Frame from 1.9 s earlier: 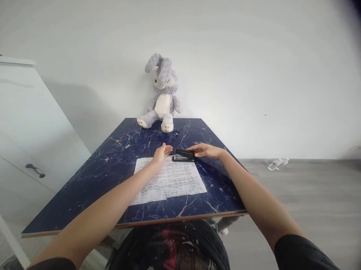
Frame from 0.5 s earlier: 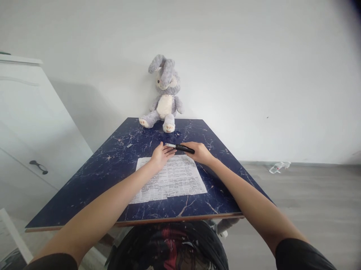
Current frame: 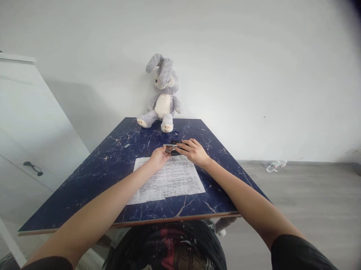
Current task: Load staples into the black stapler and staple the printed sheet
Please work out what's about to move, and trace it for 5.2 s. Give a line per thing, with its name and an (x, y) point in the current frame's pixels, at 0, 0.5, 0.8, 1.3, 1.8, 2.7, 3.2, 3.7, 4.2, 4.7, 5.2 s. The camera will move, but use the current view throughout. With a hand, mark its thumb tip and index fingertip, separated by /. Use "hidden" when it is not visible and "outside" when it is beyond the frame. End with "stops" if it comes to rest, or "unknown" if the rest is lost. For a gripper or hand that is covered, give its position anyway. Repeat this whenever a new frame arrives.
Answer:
black stapler with orange button: (178, 149) (181, 156) stops
small strip of staples: (127, 146) (127, 146) (127, 146) (127, 146) (127, 146) (135, 141) (139, 139) (153, 141) (163, 156) (166, 158) (166, 160)
small strip of staples: hidden (166, 141) (168, 143) (172, 145) (176, 147) (200, 144) (200, 144) (198, 143) (202, 144) stops
left hand: (165, 145)/(168, 146) (169, 141)/(169, 141) (178, 149)/(181, 143) (177, 152)/(177, 144) (178, 153)/(177, 145) (127, 149)/(128, 148) (138, 139)/(142, 137) (157, 144)/(156, 141) (167, 158)/(169, 156) (168, 162)/(169, 160) (164, 165)/(169, 163)
right hand: (184, 150)/(174, 149) (181, 160)/(179, 155) (179, 160)/(176, 150) (180, 155)/(172, 150) (180, 153)/(175, 151) (203, 143)/(203, 142) (202, 144)/(203, 141) (202, 140)/(201, 137) (181, 153)/(179, 150) (181, 154)/(179, 152) (181, 160)/(179, 155)

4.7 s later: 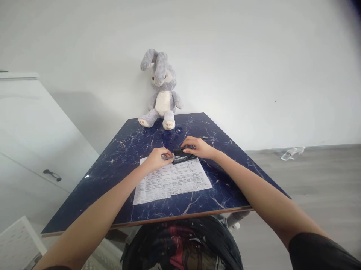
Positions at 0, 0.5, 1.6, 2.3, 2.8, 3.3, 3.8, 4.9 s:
black stapler with orange button: (184, 155) (183, 155) (175, 153) (182, 159) stops
left hand: (172, 160)/(172, 158) (168, 163)/(172, 161) (166, 154)/(165, 156) (162, 150)/(162, 154) (127, 131)/(130, 135) (111, 125)/(115, 131) (151, 140)/(151, 147) (168, 156)/(168, 154)
right hand: (183, 151)/(181, 149) (185, 157)/(182, 152) (175, 154)/(175, 151) (203, 148)/(204, 149) (182, 149)/(180, 141) (136, 157)/(131, 152) (170, 151)/(165, 145) (177, 151)/(174, 149)

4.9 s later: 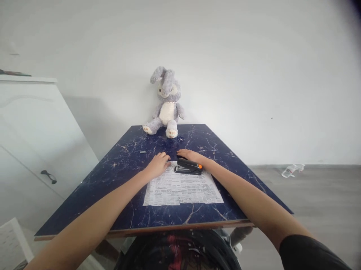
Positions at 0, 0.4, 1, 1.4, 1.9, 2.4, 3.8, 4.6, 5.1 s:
black stapler with orange button: (188, 167) (191, 168) (209, 153) (206, 157) (204, 159) (203, 159) (180, 167) (179, 162) (176, 155)
printed paper sheet: (182, 184) (182, 184) (173, 176) (171, 178) stops
left hand: (170, 162)/(170, 161) (169, 162)/(169, 164) (163, 156)/(162, 158) (178, 168)/(183, 163) (183, 176)/(189, 170) (184, 177)/(189, 171) (167, 148)/(172, 156) (160, 148)/(168, 153) (164, 152)/(167, 153)
right hand: (180, 158)/(176, 156) (184, 169)/(182, 163) (204, 153)/(204, 151) (201, 162)/(199, 159) (188, 149)/(193, 156) (187, 158)/(190, 158) (189, 170)/(178, 166) (182, 165)/(172, 160) (182, 155)/(172, 154)

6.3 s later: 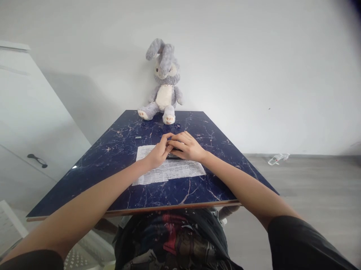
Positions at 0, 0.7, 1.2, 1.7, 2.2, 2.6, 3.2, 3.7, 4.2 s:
small strip of staples: (138, 137) hidden hidden (154, 134) (158, 137) (159, 144) (162, 147) (162, 148) hidden
left hand: (175, 147)/(174, 137) (141, 142)/(143, 141) (141, 140)/(144, 138) (155, 134)/(156, 134) (160, 140)/(162, 140) (165, 148)/(166, 146) (167, 153)/(167, 152) stops
right hand: (171, 150)/(166, 144) (205, 136)/(206, 135) (204, 131)/(205, 126) (207, 132)/(203, 130) (183, 134)/(179, 136) (175, 155)/(174, 150) stops

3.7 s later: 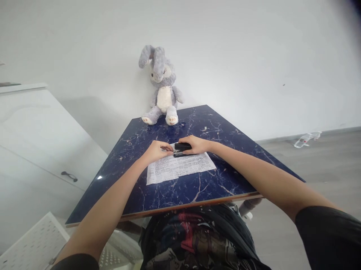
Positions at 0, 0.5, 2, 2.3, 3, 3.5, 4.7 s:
black stapler with orange button: (183, 149) (182, 148) (205, 142) (160, 153) (160, 153) (160, 153) (191, 146)
left hand: (173, 153)/(173, 152) (173, 154)/(173, 153) (166, 142)/(167, 143) (160, 137)/(162, 139) (131, 124)/(135, 127) (133, 129)/(137, 130) (175, 150)/(177, 143)
right hand: (183, 153)/(181, 149) (183, 153)/(180, 149) (207, 147)/(198, 144) (204, 131)/(202, 127) (156, 146)/(155, 139) (154, 147)/(152, 139) (186, 150)/(188, 145)

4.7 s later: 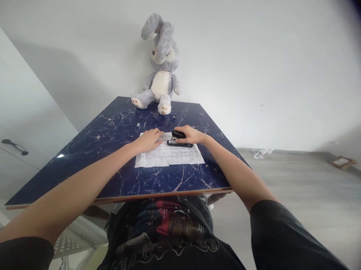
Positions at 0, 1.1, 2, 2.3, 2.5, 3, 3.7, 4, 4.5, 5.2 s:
black stapler with orange button: (180, 139) (204, 137) (201, 138) (201, 138) (200, 138) (199, 140) (198, 139) (195, 141) (203, 138) (176, 138)
printed paper sheet: (169, 151) (166, 148) (166, 149) (164, 148) (163, 147) (162, 147) (161, 147) (162, 147) (165, 151) (165, 151)
left hand: (163, 140)/(165, 134) (158, 136)/(162, 131) (158, 135)/(162, 132) (157, 134)/(161, 131) (156, 133)/(159, 130) (155, 133)/(159, 130) (156, 133)/(160, 130) (156, 134)/(160, 131) (166, 146)/(169, 141) (165, 146)/(166, 134)
right hand: (175, 142)/(177, 138) (200, 142)/(198, 138) (187, 123)/(193, 132) (186, 127)/(191, 133) (186, 128)/(192, 133) (184, 130)/(191, 135) (183, 131)/(187, 136) (180, 137)/(182, 137) (200, 141)/(198, 136) (174, 140)/(180, 138)

